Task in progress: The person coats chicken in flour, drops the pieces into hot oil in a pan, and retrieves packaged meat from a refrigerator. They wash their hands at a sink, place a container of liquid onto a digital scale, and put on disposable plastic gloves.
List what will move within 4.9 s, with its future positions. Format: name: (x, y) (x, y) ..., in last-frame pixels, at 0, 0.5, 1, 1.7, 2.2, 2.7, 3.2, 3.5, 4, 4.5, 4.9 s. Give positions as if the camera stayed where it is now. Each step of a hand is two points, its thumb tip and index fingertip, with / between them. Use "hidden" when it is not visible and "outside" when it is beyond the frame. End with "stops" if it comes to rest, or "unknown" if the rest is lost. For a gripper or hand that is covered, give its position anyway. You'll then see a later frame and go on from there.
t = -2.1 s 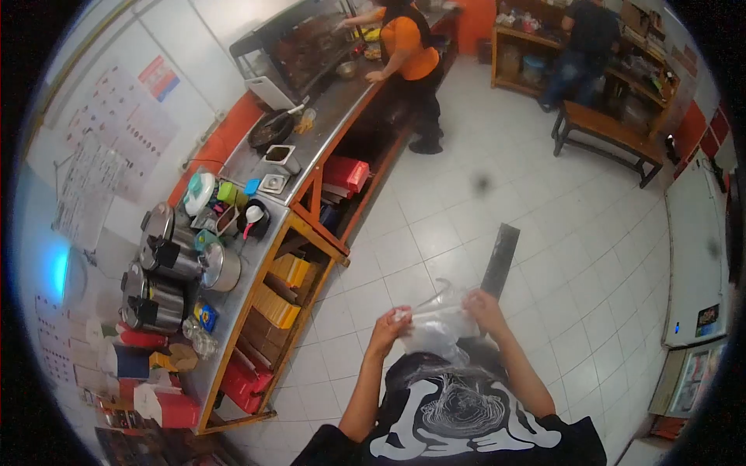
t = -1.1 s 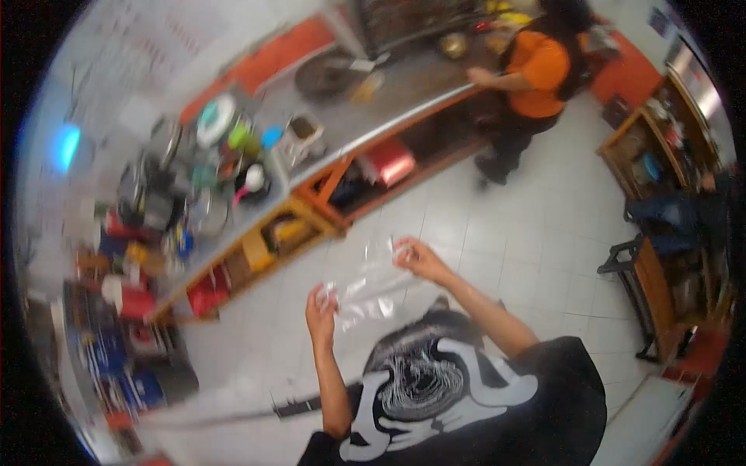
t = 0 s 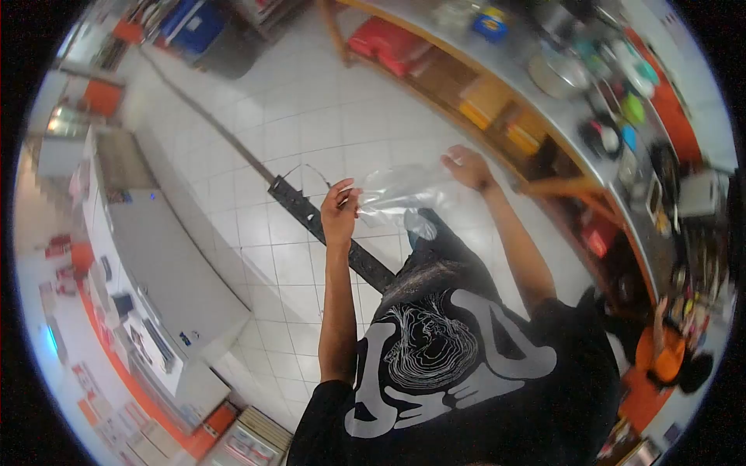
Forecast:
clear plastic glove: (402, 196) (293, 220) (334, 251) (313, 290) (307, 274) (240, 301) (232, 363) (230, 302) (293, 211) (270, 223) (243, 354)
left hand: (358, 192)/(353, 182) (245, 243)/(289, 247) (318, 240)/(325, 245) (323, 289)/(330, 289) (307, 283)/(297, 267) (238, 318)/(216, 278) (222, 387)/(187, 339) (200, 313)/(194, 263) (264, 195)/(285, 164) (246, 209)/(241, 176) (199, 385)/(149, 339)
right hand: (442, 161)/(451, 152) (291, 200)/(280, 194) (333, 249)/(328, 237) (344, 304)/(341, 298) (340, 285)/(335, 282) (317, 313)/(312, 306) (314, 358)/(309, 352) (304, 335)/(296, 330) (338, 255)/(340, 247) (344, 267)/(341, 260) (335, 333)/(330, 326)

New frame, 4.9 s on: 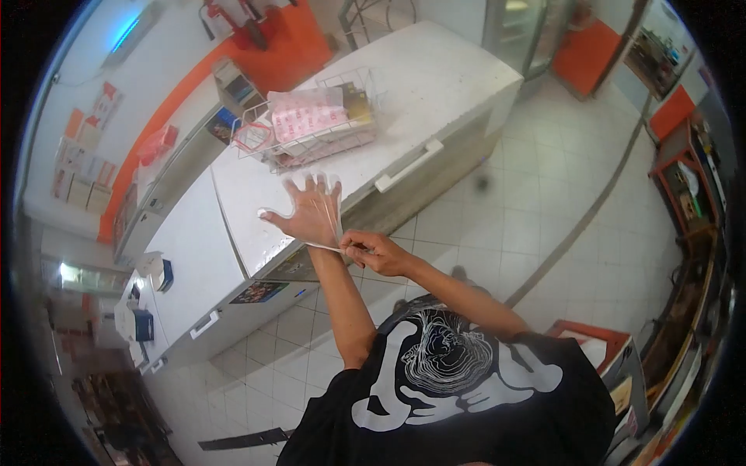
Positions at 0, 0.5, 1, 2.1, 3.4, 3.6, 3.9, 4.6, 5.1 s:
clear plastic glove: (310, 213) (287, 225) (231, 215) (284, 139) (524, 33) (549, 36) (569, 37) (585, 58) (597, 74)
clear plastic glove: hidden hidden hidden (303, 112) (557, 40) (577, 46) (592, 45) (603, 63) (609, 73)
left hand: (275, 203)/(290, 170) (246, 220)/(231, 201) (210, 199)/(196, 208) (295, 118)/(299, 119) (545, 35)/(545, 40) (566, 40)/(566, 44) (584, 42)/(582, 46) (598, 64)/(596, 66) (608, 77)/(609, 81)
right hand: (349, 249)/(347, 250) (329, 224)/(319, 213) (289, 221)/(282, 222) (316, 101)/(312, 103) (578, 39)/(570, 38) (593, 43)/(585, 50) (610, 44)/(608, 50) (607, 57)/(607, 60) (609, 67)/(611, 70)

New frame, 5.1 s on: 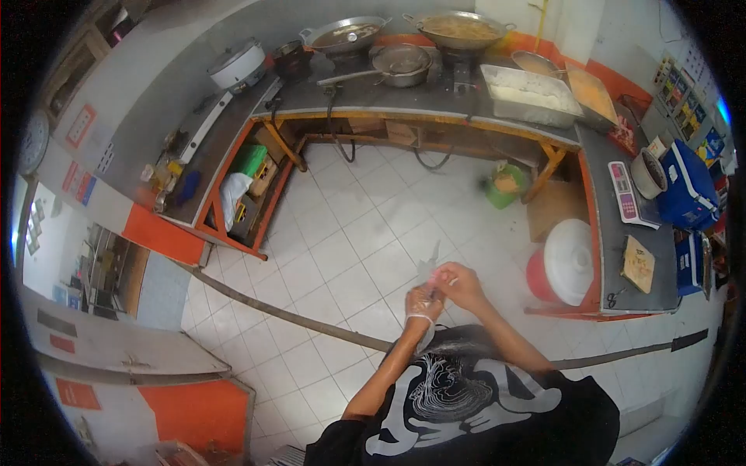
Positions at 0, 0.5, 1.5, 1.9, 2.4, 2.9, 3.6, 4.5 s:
clear plastic glove: (421, 306) (392, 243) (377, 169) (373, 143) (366, 153) (376, 143) (382, 102) (411, 109)
clear plastic glove: (430, 274) (426, 254) (394, 153) (394, 157) (388, 145) (397, 142) (406, 74) (425, 79)
left hand: (440, 289)/(439, 284) (423, 238)/(418, 240) (397, 158)/(392, 153) (398, 142)/(396, 141) (389, 149)/(390, 154) (395, 138)/(391, 140) (402, 90)/(399, 85) (432, 105)/(430, 103)
right hand: (435, 280)/(440, 274) (437, 231)/(436, 232) (412, 151)/(411, 153) (408, 144)/(409, 146) (396, 147)/(401, 147) (417, 139)/(414, 134) (426, 76)/(421, 75) (440, 80)/(435, 78)

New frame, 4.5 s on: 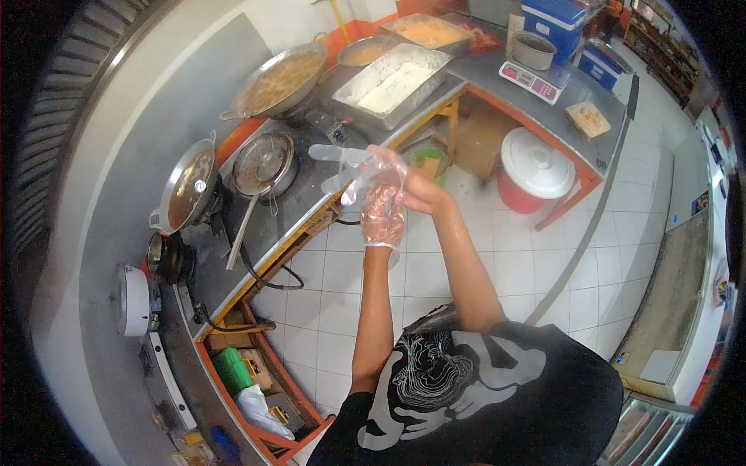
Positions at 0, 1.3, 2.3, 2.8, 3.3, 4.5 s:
clear plastic glove: (382, 219) (412, 241) (420, 265) (425, 262) (434, 271) (435, 184)
clear plastic glove: (364, 171) (416, 184) (436, 226) (430, 216) (441, 231) (473, 162)
left hand: (401, 194)/(395, 194) (427, 218)/(426, 221) (438, 252)/(432, 244) (439, 240)/(437, 245) (452, 256)/(450, 258) (445, 167)/(431, 163)
right hand: (387, 160)/(372, 160) (420, 169)/(406, 171) (444, 200)/(425, 202) (441, 195)/(420, 198) (456, 205)/(424, 214) (478, 135)/(456, 143)

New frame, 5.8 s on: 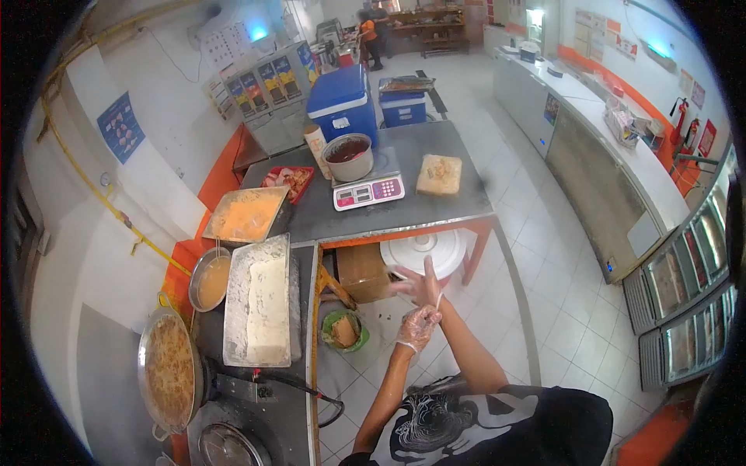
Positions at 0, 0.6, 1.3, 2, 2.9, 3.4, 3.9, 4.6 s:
clear plastic glove: (416, 329) (434, 333) (448, 336) (442, 325) (484, 316) (517, 288) (486, 214) (486, 155)
clear plastic glove: (418, 285) (439, 286) (445, 291) (446, 280) (497, 253) (527, 223) (533, 199) (521, 151)
left hand: (439, 313)/(435, 317) (453, 315)/(451, 319) (468, 319)/(464, 323) (451, 308)/(450, 304) (502, 307)/(499, 308) (532, 283)/(531, 280) (501, 207)/(499, 204) (495, 150)/(494, 150)
right hand: (423, 264)/(395, 273) (435, 260)/(413, 276) (437, 265)/(421, 281) (431, 264)/(423, 258) (514, 227)/(478, 225) (524, 206)/(509, 198) (538, 179)/(513, 184) (519, 135)/(501, 145)

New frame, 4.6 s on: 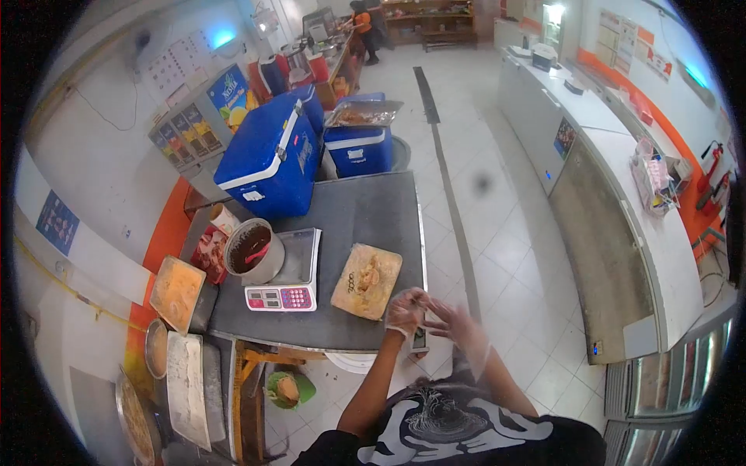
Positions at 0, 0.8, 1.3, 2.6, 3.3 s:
clear plastic glove: (404, 312) (488, 260) (488, 199) (434, 64) (428, 46)
clear plastic glove: (459, 329) (496, 225) (493, 186) (453, 64) (433, 41)
left hand: (424, 302)/(424, 301) (517, 251)/(501, 255) (506, 197)/(505, 201) (439, 61)/(439, 63) (435, 42)/(433, 47)
right hand: (463, 302)/(431, 302) (486, 209)/(473, 208) (494, 164)/(480, 178) (448, 58)/(441, 67) (429, 36)/(431, 40)

